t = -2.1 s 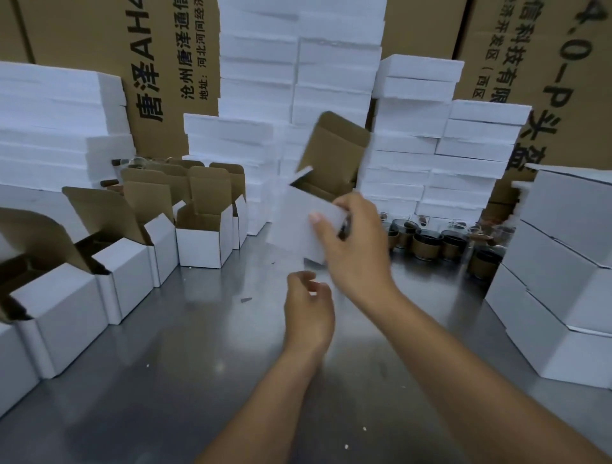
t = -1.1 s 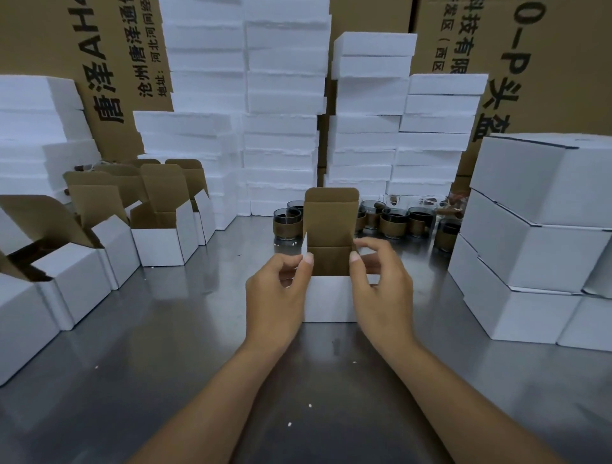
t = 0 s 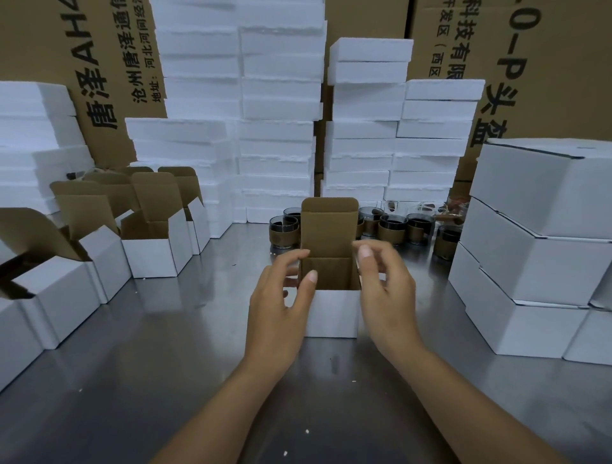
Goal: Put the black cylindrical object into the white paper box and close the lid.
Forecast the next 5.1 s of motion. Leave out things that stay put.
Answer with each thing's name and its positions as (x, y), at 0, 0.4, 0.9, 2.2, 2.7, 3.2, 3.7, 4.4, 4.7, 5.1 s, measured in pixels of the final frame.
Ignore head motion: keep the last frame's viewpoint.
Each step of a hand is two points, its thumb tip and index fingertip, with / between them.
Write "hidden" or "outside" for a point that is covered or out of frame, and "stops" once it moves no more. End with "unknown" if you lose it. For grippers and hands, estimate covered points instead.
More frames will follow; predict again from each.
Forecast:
black glass cup with brown sleeve: (391, 230) (391, 230) (389, 231) (404, 258) (377, 297) (388, 285) (386, 293) (367, 304) stops
left hand: (316, 270)/(314, 252) (315, 264)/(305, 247) (316, 273)/(316, 253) (332, 283)/(299, 239) (372, 302)/(367, 286) (332, 278)/(351, 280) (371, 303)/(358, 279) (360, 297)/(359, 276) (371, 300)/(371, 269) (383, 332)/(365, 270)
right hand: (364, 243)/(350, 244) (383, 247)/(399, 232) (387, 239)/(393, 226) (414, 250)/(398, 246) (390, 294)/(372, 274) (405, 265)/(369, 279) (395, 281)/(379, 272) (331, 327)/(369, 265) (335, 329)/(373, 269) (342, 335)/(375, 282)

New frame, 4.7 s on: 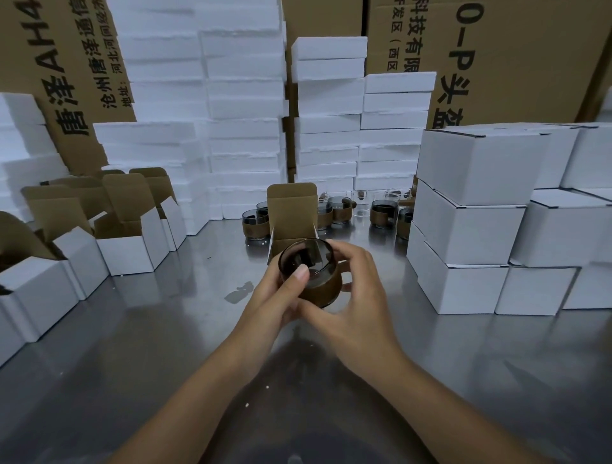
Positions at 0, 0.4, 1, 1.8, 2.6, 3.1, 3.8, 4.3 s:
small white paper box: (290, 258) (290, 258) (290, 258) (290, 258) (310, 287) (326, 296) (332, 302) (332, 301)
black glass cup with brown sleeve: (311, 272) (315, 275) (322, 269) (333, 255) (323, 246) (328, 246) (327, 263) (331, 281)
left hand: (312, 269)/(317, 244) (329, 297)/(314, 247) (304, 262)/(316, 247) (290, 271)/(287, 243) (307, 285)/(307, 267) (319, 291)/(320, 273) (322, 290)/(325, 284) (313, 279)/(308, 248)
right hand: (286, 297)/(316, 243) (297, 305)/(318, 255) (300, 283)/(324, 241) (338, 248)/(339, 239) (298, 277)/(341, 219) (309, 269)/(324, 218) (320, 276)/(324, 271) (367, 239)/(364, 228)

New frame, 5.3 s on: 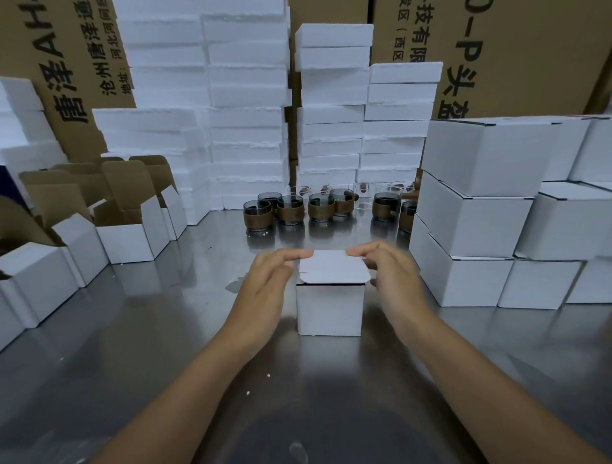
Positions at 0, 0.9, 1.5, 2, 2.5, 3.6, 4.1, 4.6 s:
small white paper box: (331, 293) (321, 292) (321, 292) (319, 288) (326, 259) outside (603, 148) (596, 154)
left hand: (290, 258)/(318, 252) (318, 270)/(305, 245) (306, 268)/(307, 233) (309, 270)/(286, 235) (324, 272)/(295, 224) (294, 268)/(293, 251) (298, 269)/(300, 252) (298, 271)/(301, 255)
right hand: (365, 252)/(346, 254) (328, 264)/(326, 253) (335, 259)/(320, 262) (338, 257)/(336, 255) (299, 275)/(341, 221) (601, 119)/outside (572, 122)/outside (567, 127)/outside

